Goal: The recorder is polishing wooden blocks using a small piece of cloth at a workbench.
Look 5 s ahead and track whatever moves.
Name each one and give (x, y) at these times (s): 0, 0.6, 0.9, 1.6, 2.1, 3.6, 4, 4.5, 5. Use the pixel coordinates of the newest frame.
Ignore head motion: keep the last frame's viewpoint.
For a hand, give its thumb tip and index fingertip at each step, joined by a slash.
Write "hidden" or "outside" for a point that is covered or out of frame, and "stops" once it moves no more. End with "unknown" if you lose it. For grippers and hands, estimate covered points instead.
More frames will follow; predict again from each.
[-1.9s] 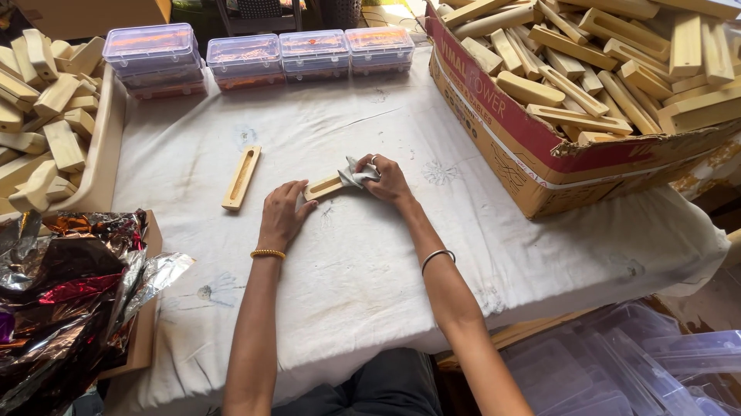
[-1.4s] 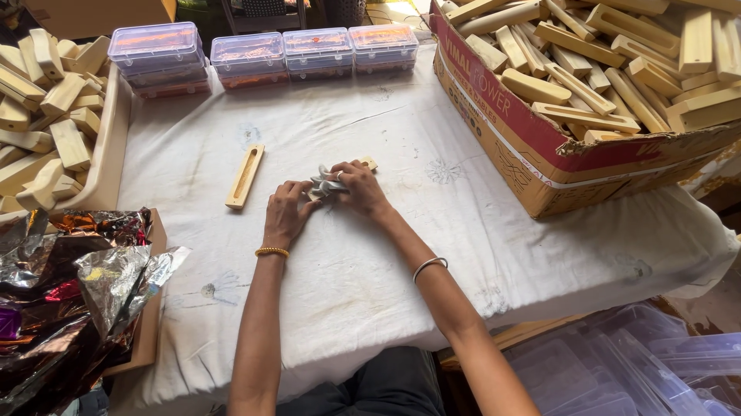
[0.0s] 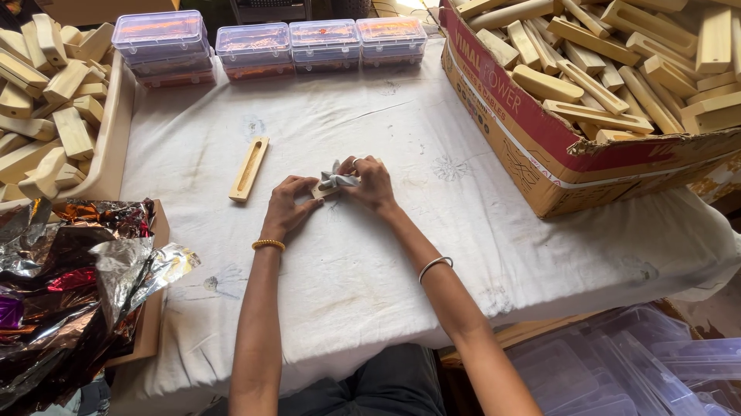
small grey cloth: (335, 180) (364, 164) (316, 186) (332, 173) (360, 161) (330, 169) (331, 170) (363, 154) (351, 160)
left hand: (323, 204)/(318, 183) (325, 206)/(316, 181) (323, 204)/(308, 167) (323, 203)/(307, 171) (323, 202)/(302, 165) (317, 194)/(320, 177) (319, 193)/(328, 183) (320, 190)/(321, 176) (311, 181)/(316, 180)
right hand: (337, 183)/(341, 173) (377, 159)/(374, 152) (328, 189)/(329, 164) (345, 181)/(341, 157) (359, 173)/(351, 159) (323, 193)/(331, 162) (333, 185)/(327, 167) (352, 170)/(360, 153) (336, 180)/(331, 166)

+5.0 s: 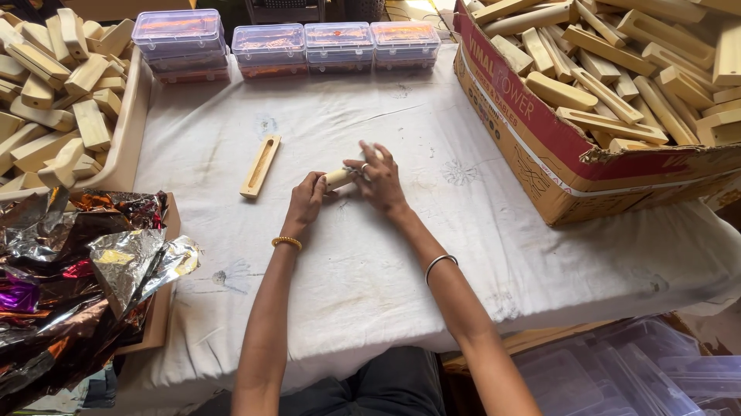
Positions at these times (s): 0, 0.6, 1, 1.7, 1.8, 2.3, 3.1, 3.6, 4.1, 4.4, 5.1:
small grey cloth: (365, 159) (318, 184) (373, 162) (343, 173) (365, 168) (320, 179) (338, 176) (363, 163) (325, 177) (338, 174) (322, 185)
left hand: (324, 179)/(328, 178) (328, 194)/(319, 160) (322, 185)/(312, 161) (324, 191)/(316, 161) (324, 190)/(322, 169) (321, 192)/(319, 173) (319, 187)/(321, 177) (327, 187)/(322, 186) (325, 191)/(316, 190) (329, 190)/(324, 186) (327, 196)/(321, 187)
right hand: (349, 179)/(345, 165) (325, 191)/(315, 171) (374, 165)/(366, 151) (347, 184)/(331, 162) (369, 173)/(354, 156) (335, 189)/(319, 167) (348, 182)/(339, 163) (364, 167)/(357, 153) (330, 184)/(321, 164) (341, 179)/(332, 165) (332, 190)/(317, 175)

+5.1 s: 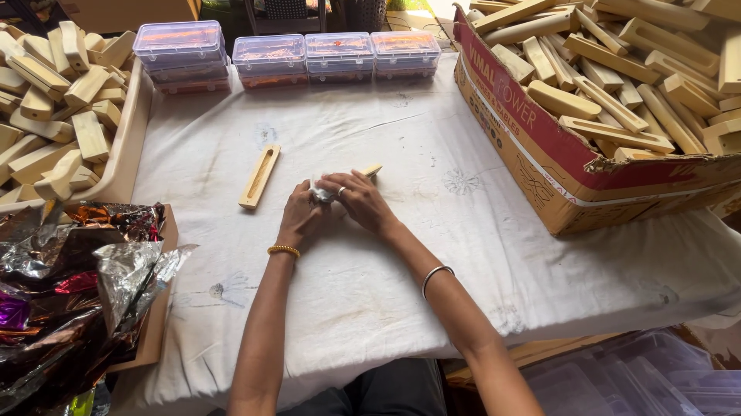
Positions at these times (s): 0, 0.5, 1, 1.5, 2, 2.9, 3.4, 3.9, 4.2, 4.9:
slotted wooden block: (348, 183) (345, 184) (352, 176) (354, 172) (355, 177) (315, 160) (312, 160) (334, 159) (357, 170) (350, 158)
small grey cloth: (322, 192) (360, 173) (367, 153) (362, 155) (370, 158) (343, 172) (355, 160) (328, 174) (363, 150) (346, 171)
left hand: (327, 203)/(321, 194) (331, 199)/(331, 185) (337, 186)/(342, 188) (338, 188)/(343, 169) (345, 193)/(343, 176) (310, 175)/(309, 168) (306, 174)/(308, 167) (330, 178)/(318, 180) (344, 183)/(332, 185) (334, 177)/(337, 187)
right hand: (331, 197)/(316, 182) (380, 172)/(362, 160) (381, 156)/(367, 151) (373, 165)/(368, 150) (374, 164)/(367, 155) (365, 148)/(343, 156) (369, 150)/(372, 152) (348, 152)/(332, 172) (365, 144)/(362, 147) (363, 156)/(346, 154)

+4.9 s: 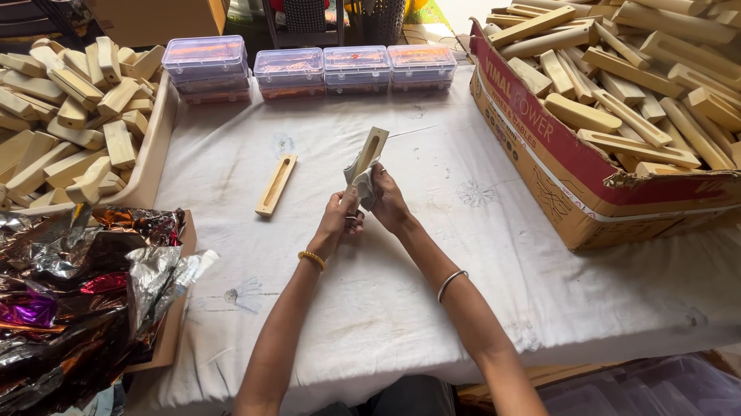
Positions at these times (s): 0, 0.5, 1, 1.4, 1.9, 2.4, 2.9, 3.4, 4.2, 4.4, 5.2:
slotted wooden block: (366, 169) (374, 184) (386, 178) (395, 188) (386, 179) (385, 179) (393, 192) (385, 178) (382, 176) (390, 193) (353, 177)
small grey cloth: (361, 181) (386, 176) (379, 184) (408, 176) (380, 183) (371, 195) (409, 177) (377, 189) (372, 193) (399, 184) (361, 192)
left hand: (350, 187)/(353, 197) (358, 200)/(361, 216) (376, 208)/(369, 208) (381, 211)/(369, 218) (355, 196)/(368, 221) (357, 199)/(368, 222) (359, 201)/(373, 233) (358, 196)/(363, 215) (361, 204)/(369, 219) (362, 213)/(368, 230) (338, 185)/(332, 177)
right hand: (378, 167)/(362, 164) (406, 162)/(387, 156) (392, 166)/(374, 175) (427, 161)/(402, 163) (391, 161)/(368, 174) (377, 168)/(365, 173) (426, 155)/(409, 157) (370, 172)/(366, 172) (366, 176)/(363, 176) (393, 161)/(392, 161) (348, 192)/(352, 193)

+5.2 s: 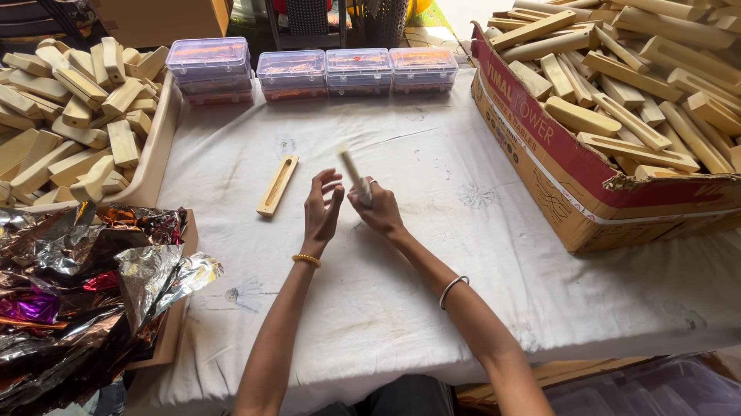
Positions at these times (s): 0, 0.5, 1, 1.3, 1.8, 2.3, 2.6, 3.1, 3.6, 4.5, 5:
slotted wooden block: (355, 177) (326, 190) (356, 189) (353, 190) (355, 191) (362, 191) (370, 195) (360, 196) (356, 195) stops
small grey cloth: (364, 192) (360, 203) (391, 192) (389, 192) (390, 191) (394, 188) (398, 183) (366, 184) (364, 188) (376, 179) (371, 181)
left hand: (341, 184)/(335, 176) (313, 178)/(312, 179) (346, 185)/(345, 182) (338, 186)/(338, 192) (342, 186)/(337, 190) (359, 194)/(335, 171) (368, 209)/(358, 184) (360, 205)/(343, 181) (358, 207)/(342, 192) (350, 202)/(339, 189) (350, 202)/(340, 190)
right hand: (351, 191)/(355, 192) (346, 210)/(361, 189) (406, 165)/(382, 181) (394, 171)/(384, 176) (397, 164)/(391, 178) (401, 163)/(395, 183) (395, 168)/(402, 180) (379, 189)/(381, 169) (374, 193)/(368, 192) (376, 181)/(380, 181) (365, 199)/(369, 183)

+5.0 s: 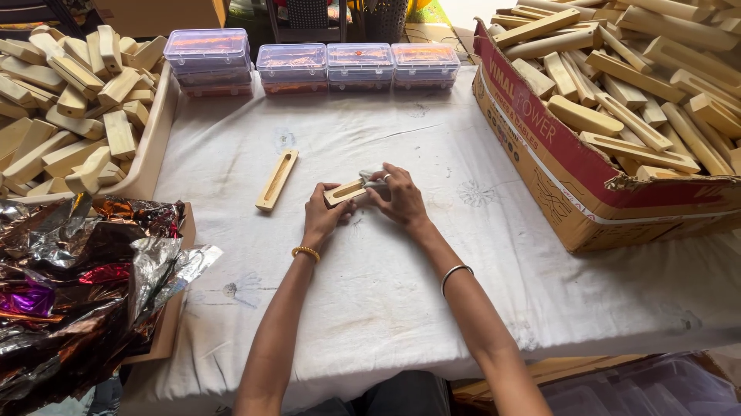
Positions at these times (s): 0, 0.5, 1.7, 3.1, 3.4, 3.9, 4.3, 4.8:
small grey cloth: (372, 179) (348, 187) (381, 170) (352, 185) (345, 188) (374, 179) (335, 190) (380, 169)
left hand: (350, 200)/(340, 188) (346, 204)/(337, 191) (354, 204)/(348, 189) (343, 202)/(328, 170) (342, 199)/(331, 171) (333, 200)/(332, 178) (330, 196)/(318, 177) (356, 214)/(345, 183)
right hand: (366, 197)/(370, 181) (355, 205)/(347, 190) (373, 184)/(381, 166) (343, 197)/(336, 184) (352, 196)/(340, 183) (363, 185)/(362, 171) (340, 201)/(328, 183) (379, 179)/(377, 164)

